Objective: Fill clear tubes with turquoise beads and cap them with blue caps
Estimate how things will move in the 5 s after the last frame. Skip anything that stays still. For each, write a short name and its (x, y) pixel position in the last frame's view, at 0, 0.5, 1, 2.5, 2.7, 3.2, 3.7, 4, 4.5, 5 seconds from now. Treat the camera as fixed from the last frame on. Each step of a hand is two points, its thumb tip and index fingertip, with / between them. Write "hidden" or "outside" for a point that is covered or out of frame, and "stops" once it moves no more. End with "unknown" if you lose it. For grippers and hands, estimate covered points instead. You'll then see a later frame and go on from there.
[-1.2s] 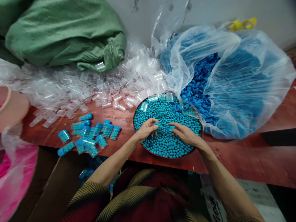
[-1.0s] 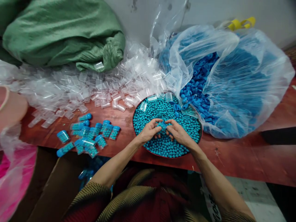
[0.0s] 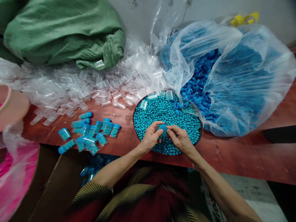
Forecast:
clear tube of beads: (162, 132) (160, 130) (161, 138) (119, 115) stops
blue cap: (163, 128) (162, 125) (162, 129) (119, 111) stops
clear tube of beads: hidden hidden hidden (160, 116) (160, 117) (159, 116) (159, 120) (160, 122) (160, 125) (162, 126)
left hand: (165, 129)/(164, 123) (163, 129)/(161, 120) (165, 132)/(164, 126) (160, 116)/(160, 113) (159, 118)/(160, 116) (157, 116)/(158, 115) (162, 121)/(162, 113) (162, 122)/(163, 116) (163, 124)/(162, 118) (162, 124)/(163, 115)
right hand: (167, 131)/(163, 129) (164, 130)/(164, 117) (154, 139)/(161, 122) (169, 120)/(171, 119) (172, 118)/(173, 115) (168, 120)/(165, 117) (165, 118)/(163, 120) (165, 122)/(162, 123) (170, 121)/(167, 115) (156, 132)/(162, 115)

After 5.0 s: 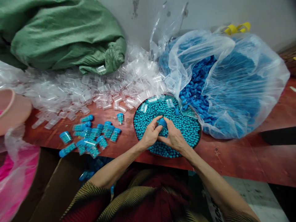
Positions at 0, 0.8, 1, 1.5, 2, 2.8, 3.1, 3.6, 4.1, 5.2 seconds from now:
clear tube of beads: (162, 128) (142, 124) (134, 123) (115, 121) stops
blue cap: (162, 123) (144, 121) (135, 120) (113, 118) stops
clear tube of beads: hidden (160, 114) (160, 114) (160, 113) (161, 114) (160, 120) (162, 121) (162, 124) (162, 126) (165, 131)
blue cap: hidden hidden hidden (174, 119) (174, 119) (164, 120) (168, 122) (163, 121) (163, 123) (165, 125)
left hand: (162, 126)/(163, 117) (142, 124)/(144, 118) (121, 121)/(121, 116) (158, 115)/(157, 109) (163, 116)/(162, 113) (162, 122)/(163, 119) (161, 123)/(162, 119) (164, 126)/(165, 117) (165, 127)/(165, 118) (167, 129)/(168, 120)
right hand: (157, 135)/(162, 117) (156, 133)/(157, 120) (172, 117)/(171, 113) (175, 117)/(173, 115) (175, 123)/(173, 122) (167, 122)/(163, 117) (170, 123)/(167, 119) (168, 123)/(162, 122) (168, 125)/(162, 123) (159, 138)/(166, 117)

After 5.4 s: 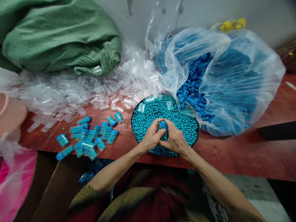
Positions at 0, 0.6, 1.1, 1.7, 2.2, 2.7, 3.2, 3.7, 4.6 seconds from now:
bunch of capped bead tubes: (95, 138) (95, 138) (93, 138) (89, 152) hidden hidden hidden hidden hidden
bunch of clear tubes: hidden hidden hidden hidden hidden (145, 90) (148, 92) (157, 103) (154, 126)
left hand: (166, 129)/(166, 121) (162, 129)/(162, 123) (123, 122)/(120, 115) (106, 137)/(105, 133) (124, 125)/(124, 119) (131, 98)/(131, 98) (141, 89)/(141, 88) (156, 102)/(155, 95) (157, 131)/(157, 128)
right hand: (157, 136)/(162, 118) (158, 139)/(161, 119) (164, 136)/(163, 125) (165, 135)/(161, 130) (158, 151)/(151, 145) (157, 107)/(155, 101) (155, 94)/(156, 85) (161, 103)/(159, 97) (159, 125)/(156, 125)

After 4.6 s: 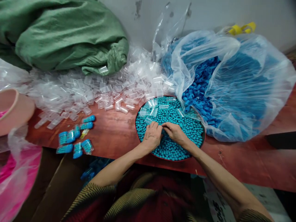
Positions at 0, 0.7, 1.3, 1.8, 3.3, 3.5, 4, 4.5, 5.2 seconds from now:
bunch of clear tubes: (159, 128) (156, 133) (166, 133) (166, 133) (167, 130) stops
left hand: (161, 134)/(161, 130) (159, 142)/(162, 138) (164, 138)/(167, 126) (166, 139)/(167, 124) (166, 139)/(166, 121) (165, 138)/(166, 127) (165, 139)/(169, 122) (164, 139)/(167, 122) (162, 138)/(167, 125)
right hand: (164, 128)/(160, 128) (153, 123)/(151, 120) (169, 129)/(162, 121) (172, 135)/(165, 127) (166, 116)/(167, 108) (168, 112)/(166, 107) (171, 125)/(164, 122) (173, 114)/(172, 108) (167, 123)/(160, 118)

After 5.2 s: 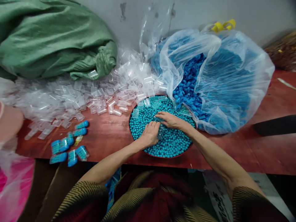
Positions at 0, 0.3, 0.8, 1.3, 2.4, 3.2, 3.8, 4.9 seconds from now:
bunch of clear tubes: (161, 130) (161, 129) (161, 130) (162, 131) (141, 120) (152, 128) (153, 129) (157, 123)
left hand: (157, 137)/(160, 125) (156, 139)/(159, 124) (157, 139)/(160, 120) (157, 139)/(161, 119) (143, 127)/(140, 108) (150, 134)/(150, 115) (152, 135)/(151, 114) (164, 131)/(152, 112)
right hand: (160, 122)/(153, 117) (159, 121)/(152, 121) (160, 117)/(156, 116) (160, 118)/(157, 115) (142, 128)/(141, 130) (165, 104)/(162, 105) (161, 105)/(161, 107) (171, 113)/(170, 112)

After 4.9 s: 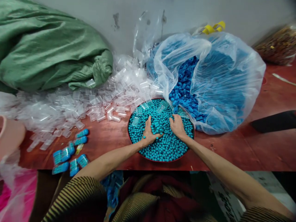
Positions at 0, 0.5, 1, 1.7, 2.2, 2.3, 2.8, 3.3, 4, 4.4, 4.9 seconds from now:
bunch of clear tubes: (156, 126) (157, 127) (152, 129) (157, 132) (154, 130) (155, 130) (154, 130) (154, 131) (157, 132) hidden hidden
handful of blue caps: hidden hidden hidden hidden (178, 96) (181, 96) (176, 108) (174, 118) (170, 115) stops
blue cap: hidden hidden hidden hidden hidden hidden hidden hidden (172, 121) (164, 130) (163, 135)
left hand: (163, 134)/(150, 116) (165, 137)/(150, 116) (160, 134)/(155, 120) (155, 137)/(154, 134) (154, 136)/(154, 134) (154, 135)/(154, 134) (154, 135)/(154, 134) (153, 136)/(153, 133) (156, 135)/(154, 135) (157, 137)/(157, 134) (156, 139)/(158, 135)
right hand: (169, 116)/(168, 115) (165, 107)/(159, 112) (153, 120)/(150, 119) (159, 133)/(157, 129) (172, 106)/(170, 104) (179, 96)/(180, 94) (173, 99)/(172, 99) (178, 114)/(175, 114) (174, 124)/(174, 120) (163, 131)/(162, 133) (163, 132)/(165, 135)

